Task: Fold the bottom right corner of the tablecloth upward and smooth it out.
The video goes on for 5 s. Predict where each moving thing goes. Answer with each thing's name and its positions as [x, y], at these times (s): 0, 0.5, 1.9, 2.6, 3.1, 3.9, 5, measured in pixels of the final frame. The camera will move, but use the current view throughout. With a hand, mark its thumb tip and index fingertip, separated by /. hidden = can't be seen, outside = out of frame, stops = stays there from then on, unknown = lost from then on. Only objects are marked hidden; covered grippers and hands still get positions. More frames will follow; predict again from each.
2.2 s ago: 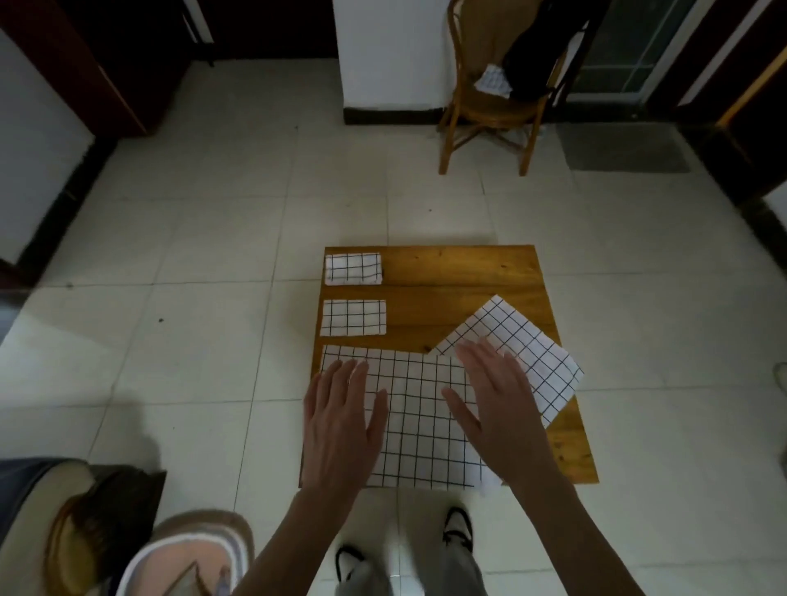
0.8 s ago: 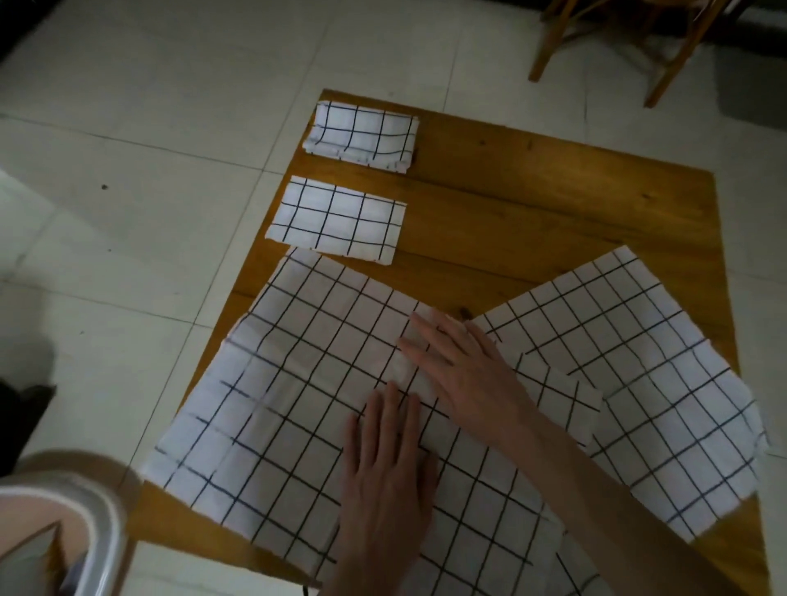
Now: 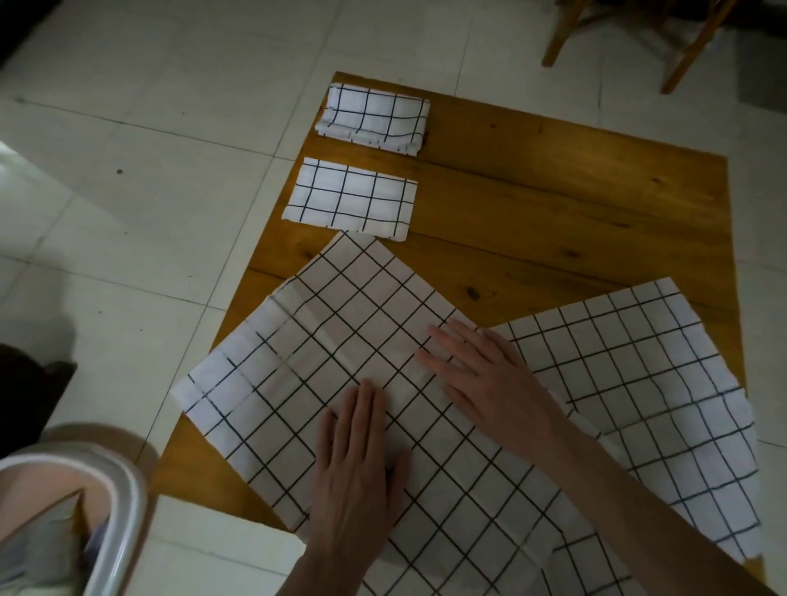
white grid-patterned cloth: [391, 430] [385, 427] [496, 329] [483, 366] [482, 366] [498, 344] [497, 343]
left hand: [402, 451]/[374, 396] [375, 431]/[373, 432] [376, 397]/[393, 375] [379, 444]/[389, 431] [434, 435]/[427, 381] [462, 411]/[446, 358] [460, 413]/[446, 360]
right hand: [446, 382]/[424, 352] [429, 373]/[431, 371] [638, 430]/[630, 412] [594, 484]/[585, 457] [520, 451]/[548, 405] [483, 408]/[505, 360] [575, 417]/[636, 384]

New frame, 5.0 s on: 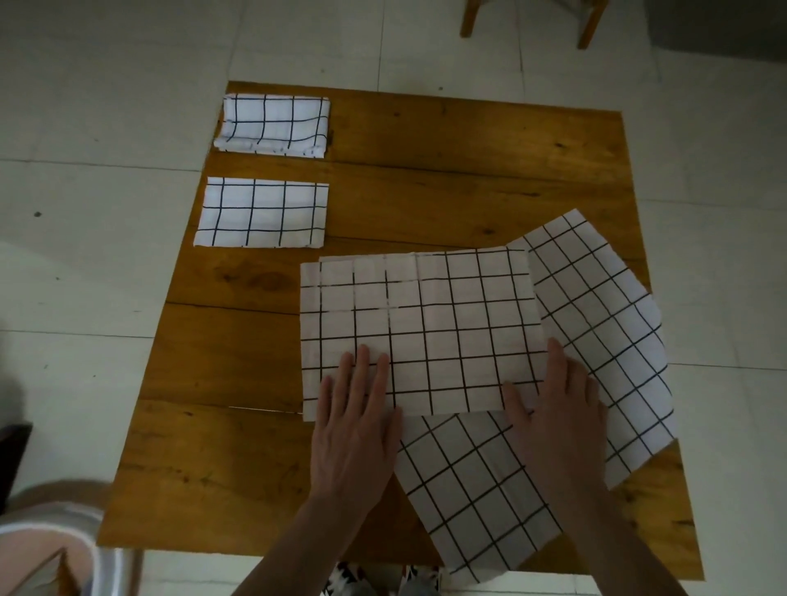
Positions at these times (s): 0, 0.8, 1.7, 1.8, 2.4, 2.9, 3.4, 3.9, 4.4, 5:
white grid-patterned cloth: [423, 333] [410, 335] [355, 339] [356, 340] [357, 341] [370, 346] [390, 360] [384, 361] [378, 356] [378, 357]
left hand: [397, 407]/[378, 358] [400, 406]/[378, 358] [314, 419]/[282, 371] [310, 421]/[291, 371] [324, 434]/[311, 390] [333, 432]/[302, 381] [359, 444]/[341, 393] [363, 472]/[349, 417] [371, 477]/[346, 422] [368, 480]/[345, 422]
right hand: [506, 388]/[556, 347] [499, 373]/[507, 362] [329, 417]/[328, 384] [321, 422]/[327, 387] [405, 351]/[427, 314] [414, 340]/[412, 337] [404, 400]/[401, 422] [383, 456]/[384, 415] [379, 477]/[383, 413] [447, 430]/[458, 376]

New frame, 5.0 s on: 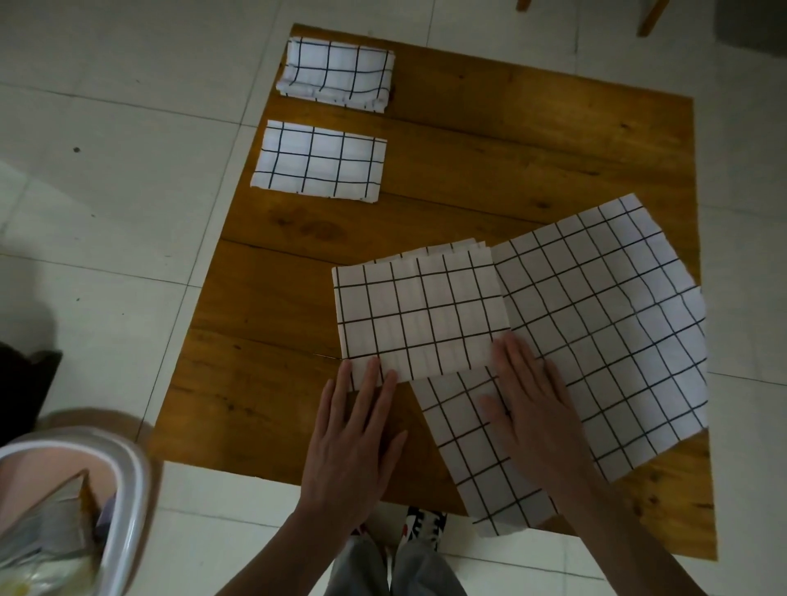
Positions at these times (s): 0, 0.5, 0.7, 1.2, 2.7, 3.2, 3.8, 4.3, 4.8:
white grid-patterned cloth: [424, 315] [424, 313] [420, 312] [422, 313] [412, 319] [413, 321] [447, 320] [434, 327] [436, 328]
left hand: [405, 429]/[385, 373] [407, 389]/[398, 342] [411, 393]/[396, 341] [412, 399]/[409, 347] [385, 377]/[381, 329] [409, 378]/[384, 333] [394, 373]/[384, 330] [408, 397]/[401, 348] [407, 418]/[394, 369]
right hand: [486, 391]/[501, 342] [481, 347]/[513, 313] [475, 340]/[514, 312] [482, 331]/[498, 322] [388, 379]/[396, 338] [441, 317]/[467, 281] [450, 342]/[462, 324] [454, 378]/[447, 376] [401, 421]/[416, 367]

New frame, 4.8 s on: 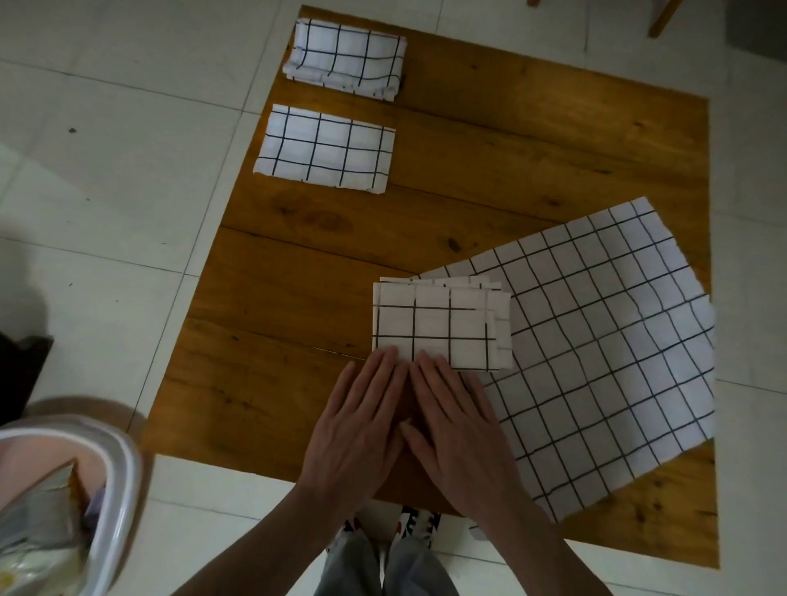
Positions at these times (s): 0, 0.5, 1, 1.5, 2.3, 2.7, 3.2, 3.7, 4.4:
white grid-patterned cloth: [441, 324] [441, 325] [439, 324] [442, 323] [527, 322] hidden hidden hidden hidden
left hand: [409, 417]/[398, 365] [408, 415]/[397, 362] [409, 342]/[387, 329] [409, 335]/[379, 314] [502, 270]/[484, 248] unknown
right hand: [404, 419]/[420, 364] [462, 404]/[488, 359] [476, 358]/[496, 345] [461, 339]/[508, 318] [552, 288]/[539, 236] unknown

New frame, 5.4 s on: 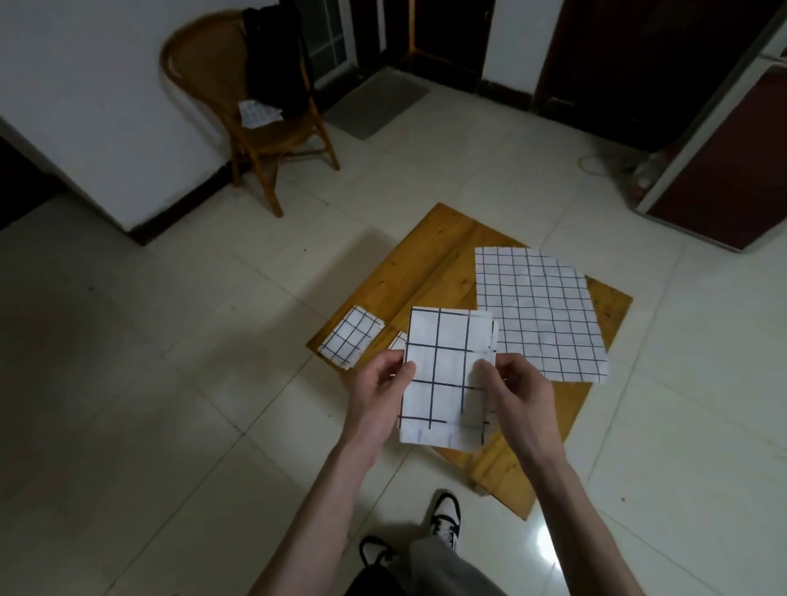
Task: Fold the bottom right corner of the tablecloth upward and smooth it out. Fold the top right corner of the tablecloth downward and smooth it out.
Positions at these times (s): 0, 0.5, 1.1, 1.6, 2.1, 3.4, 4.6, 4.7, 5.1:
white grid-patterned cloth: [448, 377] [478, 377] [463, 378] [457, 392] [453, 400] stops
left hand: [412, 366]/[416, 360] [446, 359]/[449, 348] [441, 358]/[444, 349] [438, 375]/[441, 368] [436, 386]/[438, 379] [454, 334]/[452, 319] [731, 306]/[683, 283] [745, 301]/[695, 279] [726, 267]/[675, 252]
right hand: [482, 363]/[479, 369] [511, 373]/[511, 373] [493, 379]/[491, 382] [481, 393]/[482, 395] [472, 400]/[476, 400] [498, 362]/[529, 351] outside outside outside

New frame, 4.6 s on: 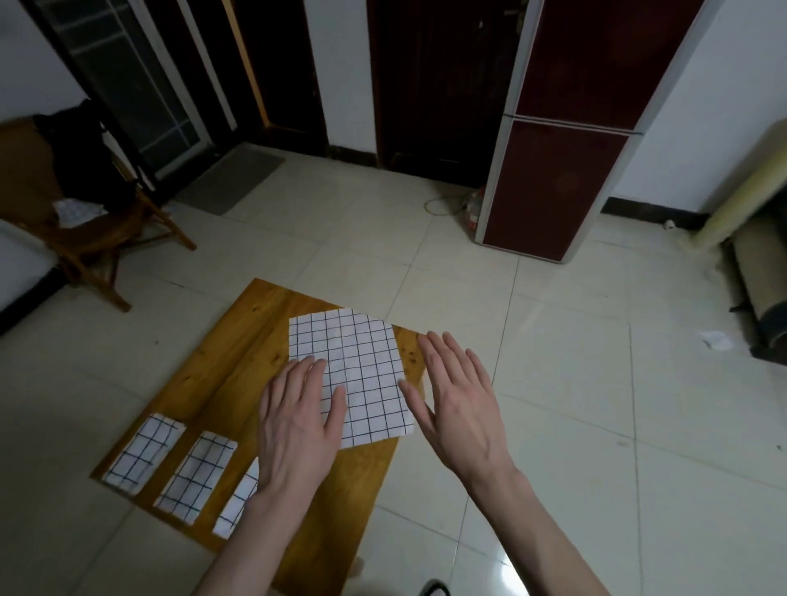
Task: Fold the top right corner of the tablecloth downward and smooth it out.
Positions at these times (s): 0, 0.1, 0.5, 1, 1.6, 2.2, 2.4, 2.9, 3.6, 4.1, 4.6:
white grid-patterned cloth: [349, 374] [349, 374] [349, 374] [349, 374] [349, 374] [349, 374] [345, 379] [344, 374] [335, 372] [339, 373] [328, 363]
left hand: [338, 389]/[321, 367] [348, 383]/[329, 361] [347, 346]/[326, 333] [323, 309]/[305, 302] [333, 321]/[312, 318] [329, 371]/[312, 367] [336, 375]/[321, 365] [340, 385]/[320, 381] [328, 391]/[307, 388] [328, 390]/[317, 388] [319, 375]/[319, 374]
right hand: [405, 379]/[425, 337] [417, 370]/[436, 329] [403, 330]/[416, 293] [370, 282]/[374, 253] [354, 298]/[350, 277] [356, 363]/[349, 343] [361, 370]/[354, 352] [352, 357]/[341, 347] [346, 355]/[328, 344] [347, 352]/[337, 349] [333, 339]/[330, 339]

